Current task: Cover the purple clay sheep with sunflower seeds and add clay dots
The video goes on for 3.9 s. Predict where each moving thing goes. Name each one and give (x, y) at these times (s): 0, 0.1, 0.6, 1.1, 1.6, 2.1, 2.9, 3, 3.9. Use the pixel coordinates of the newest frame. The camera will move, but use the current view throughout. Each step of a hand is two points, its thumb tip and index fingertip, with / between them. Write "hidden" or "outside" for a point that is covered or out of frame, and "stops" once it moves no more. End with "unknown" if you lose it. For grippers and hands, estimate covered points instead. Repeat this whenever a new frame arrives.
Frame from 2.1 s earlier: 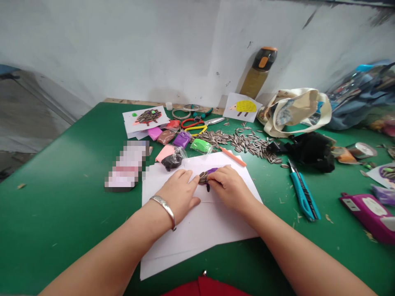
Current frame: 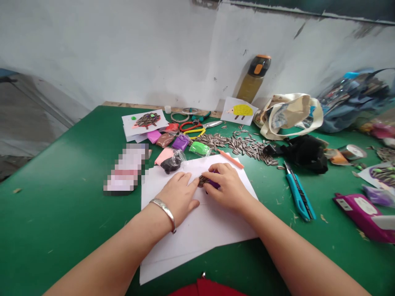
striped sunflower seed: hidden hidden hidden hidden (240, 153) (242, 153) (222, 166) (224, 168) (215, 173)
right hand: (208, 183)/(202, 179) (208, 184)/(202, 180) (206, 184)/(201, 180) (242, 156)/(235, 154) (246, 155)/(240, 156) (246, 155)/(241, 154) (226, 168)/(224, 166) (227, 169)/(224, 167) (222, 174)/(215, 174)

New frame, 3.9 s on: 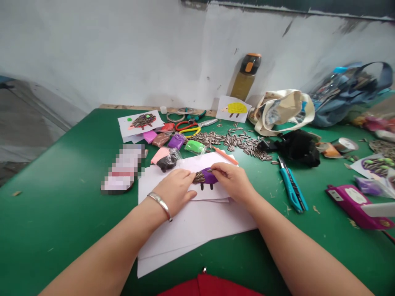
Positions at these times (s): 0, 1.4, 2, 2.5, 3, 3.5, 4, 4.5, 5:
striped sunflower seed: (210, 170) (202, 171) (204, 171) (204, 171) hidden hidden hidden hidden hidden
striped sunflower seed: hidden hidden hidden hidden hidden hidden (226, 150) (228, 150) (193, 175)
left hand: (195, 190)/(196, 181) (196, 192)/(196, 178) (197, 193)/(198, 176) (198, 192)/(198, 175) (196, 191)/(198, 176) (197, 193)/(197, 180) (198, 193)/(198, 179) (198, 192)/(198, 180) (199, 179)/(202, 173)
right hand: (216, 171)/(210, 171) (207, 169)/(202, 174) (211, 169)/(204, 172) (211, 169)/(204, 173) (235, 150)/(227, 151) (232, 152)/(227, 152) (224, 150)/(227, 154) (230, 151)/(228, 153) (203, 176)/(194, 179)

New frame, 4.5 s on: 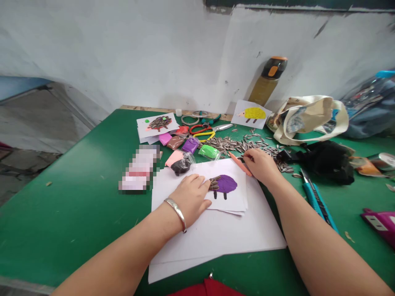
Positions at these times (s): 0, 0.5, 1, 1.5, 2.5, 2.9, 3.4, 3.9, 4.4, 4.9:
striped sunflower seed: (244, 157) (210, 182) (227, 176) (221, 178) stops
left hand: (211, 200)/(212, 186) (217, 188)/(219, 181) (208, 179)/(210, 175) (211, 187)/(208, 187) stops
right hand: (246, 158)/(244, 159) (220, 184)/(211, 187) (233, 175)/(229, 174) (229, 179)/(221, 180) (224, 179)/(219, 181) (222, 180)/(217, 182) (222, 181)/(216, 183) (226, 180)/(223, 186) stops

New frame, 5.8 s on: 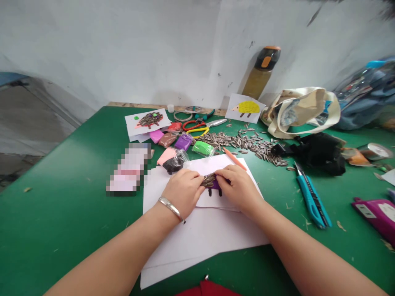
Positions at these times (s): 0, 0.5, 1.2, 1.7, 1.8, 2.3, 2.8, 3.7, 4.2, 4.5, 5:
striped sunflower seed: hidden hidden hidden hidden hidden hidden hidden hidden hidden (234, 153) (241, 144)
right hand: (219, 175)/(213, 177) (219, 176)/(213, 177) (218, 177)/(212, 177) (220, 175)/(213, 178) (219, 176)/(212, 179) (220, 175)/(213, 178) (220, 175)/(214, 178) (227, 170)/(220, 174) (242, 151)/(235, 154) (229, 151)/(235, 158) (247, 146)/(238, 144)

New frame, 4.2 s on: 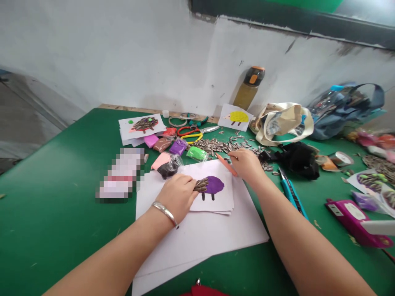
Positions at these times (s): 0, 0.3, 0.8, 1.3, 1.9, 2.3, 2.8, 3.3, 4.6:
striped sunflower seed: hidden (226, 158) (233, 150) (218, 157) (215, 170) (216, 178) (210, 181) (210, 182) (206, 187)
left hand: (198, 190)/(197, 191) (198, 190)/(197, 191) (199, 191)/(197, 191) (199, 190)/(196, 193) (198, 190)/(196, 192) (198, 192)/(196, 191) (198, 191)/(197, 191) (198, 191)/(202, 181) (199, 192)/(199, 190)
right hand: (234, 157)/(228, 160) (222, 156)/(227, 163) (239, 152)/(230, 150) (225, 160)/(219, 161) (221, 173)/(215, 174) (221, 178)/(216, 181) (217, 182)/(210, 183) (216, 182)/(212, 183) (211, 185)/(209, 191)

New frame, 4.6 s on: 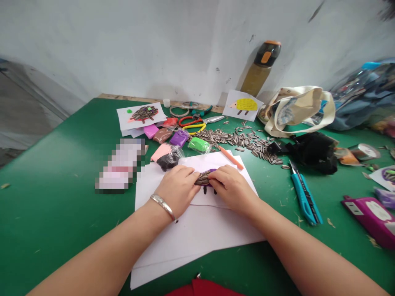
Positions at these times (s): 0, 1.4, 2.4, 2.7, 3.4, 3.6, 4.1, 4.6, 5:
right hand: (212, 178)/(210, 184) (218, 182)/(219, 190) (216, 182)/(219, 190) (215, 182)/(219, 191) (216, 181)/(219, 189) (215, 183)/(218, 191) (247, 155)/(239, 151) (247, 157)/(239, 158) (246, 155)/(240, 158)

